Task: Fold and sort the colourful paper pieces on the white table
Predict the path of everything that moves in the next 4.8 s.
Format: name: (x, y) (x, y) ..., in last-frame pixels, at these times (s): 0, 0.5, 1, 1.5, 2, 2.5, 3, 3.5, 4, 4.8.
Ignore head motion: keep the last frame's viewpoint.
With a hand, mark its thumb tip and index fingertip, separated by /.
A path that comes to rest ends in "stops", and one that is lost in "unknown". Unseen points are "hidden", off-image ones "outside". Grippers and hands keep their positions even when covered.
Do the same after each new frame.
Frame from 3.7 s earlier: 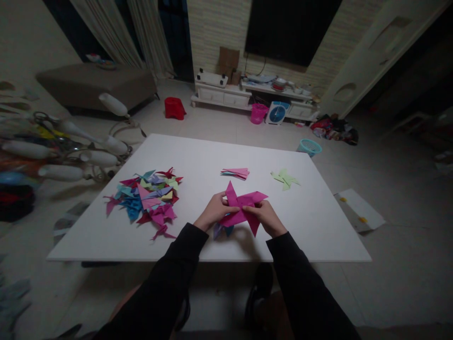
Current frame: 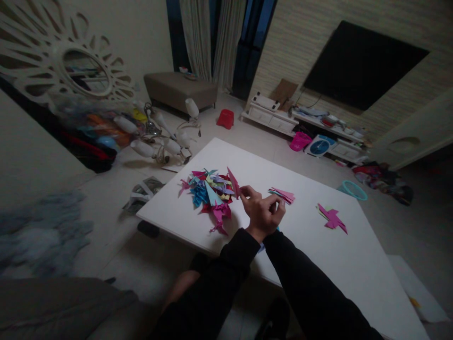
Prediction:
pink paper airplane: hidden (221, 187) (246, 181) (287, 210) (312, 213) (321, 221) (326, 214) (323, 212) (321, 209) (318, 208)

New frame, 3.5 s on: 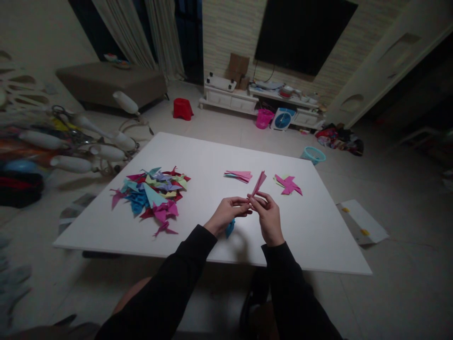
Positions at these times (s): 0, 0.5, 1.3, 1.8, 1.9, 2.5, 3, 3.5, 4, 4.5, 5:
pink paper airplane: (258, 184) (258, 181) (256, 181) (257, 182) (258, 182) (267, 190) (261, 195) (249, 193) (238, 196) (236, 173) (233, 174)
left hand: (253, 206)/(251, 202) (252, 200)/(250, 198) (252, 200)/(247, 200) (254, 202)/(248, 203) (253, 203)/(248, 203) (252, 203)/(246, 201) (243, 202)/(243, 204) (232, 199)/(234, 200) (227, 198)/(229, 196) (221, 194)/(224, 191) (218, 194)/(221, 192)
right hand: (251, 199)/(256, 194) (254, 195)/(257, 191) (256, 196)/(261, 192) (255, 197)/(261, 191) (256, 197)/(260, 193) (261, 193)/(261, 197) (270, 194)/(270, 198) (246, 205)/(242, 200) (247, 199)/(242, 199) (241, 171)/(240, 173) (236, 176)/(233, 174)

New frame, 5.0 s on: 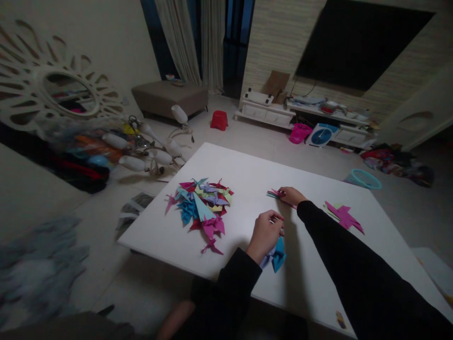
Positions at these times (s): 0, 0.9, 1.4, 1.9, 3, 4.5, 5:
pink paper airplane: (279, 194) (289, 199) stops
light blue paper airplane: (203, 209) (200, 205) (208, 201) (275, 205) (302, 233) (307, 235) (304, 236)
left hand: (281, 223)/(285, 221) (271, 215)/(276, 211) (269, 215)/(275, 212) (267, 213)/(272, 210) (315, 233)/(303, 223) (317, 233)/(308, 225) (314, 231)/(304, 222)
right hand: (282, 197)/(279, 194) (194, 218)/(196, 211) (197, 209)/(197, 205) unknown

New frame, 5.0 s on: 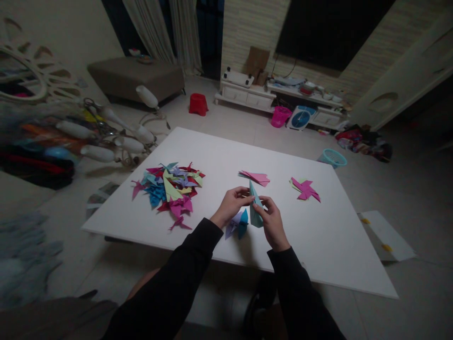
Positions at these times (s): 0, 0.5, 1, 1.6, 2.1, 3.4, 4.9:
light blue paper airplane: (256, 205) (261, 209) (259, 211) (256, 212) (255, 212) (261, 216) (255, 213)
right hand: (254, 204)/(256, 200) (262, 202)/(257, 201) (266, 202)/(261, 208) (266, 202)/(262, 206) (262, 202)/(261, 203) (260, 204)/(259, 207) (255, 209)/(257, 208)

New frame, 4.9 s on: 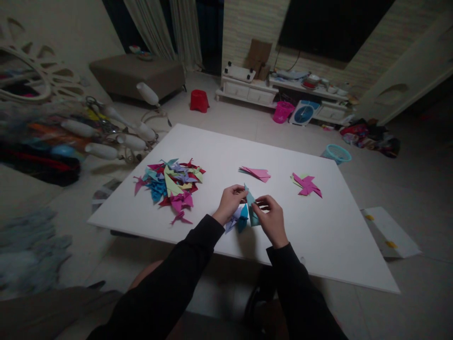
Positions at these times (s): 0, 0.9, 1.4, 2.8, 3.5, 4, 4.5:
light blue paper airplane: (252, 206) (254, 201) (253, 200) (251, 167) (255, 171) stops
light green paper airplane: (172, 186) (172, 186) (172, 186) (172, 186) (172, 186) (168, 183) (206, 172)
left hand: (252, 191)/(248, 191) (249, 191)/(248, 190) (247, 188)/(246, 193) (230, 190)/(236, 188) (223, 183)/(228, 181) (215, 180)/(220, 177) (210, 179)/(215, 176)
right hand: (254, 204)/(256, 203) (254, 207)/(255, 205) (253, 205)/(252, 205) (249, 171)/(249, 166) (189, 175)/(187, 170) (159, 193)/(166, 190) (202, 178)/(206, 174)

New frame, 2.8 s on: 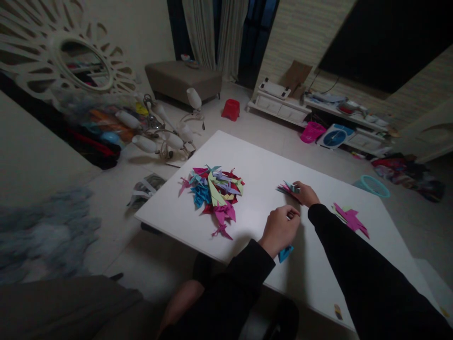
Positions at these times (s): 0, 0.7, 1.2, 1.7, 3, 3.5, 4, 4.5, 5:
light green paper airplane: (217, 195) (217, 195) (214, 190) (261, 189) (318, 239) (311, 235) stops
left hand: (297, 217)/(303, 217) (300, 212)/(305, 210) (293, 207)/(299, 204) (289, 204)/(295, 202) (339, 233)/(323, 225) (331, 226)/(316, 220) stops
right hand: (291, 192)/(292, 187) (241, 189)/(238, 182) (210, 201)/(214, 199) (268, 198)/(267, 193) (334, 237)/(327, 231) (325, 229)/(319, 226) stops

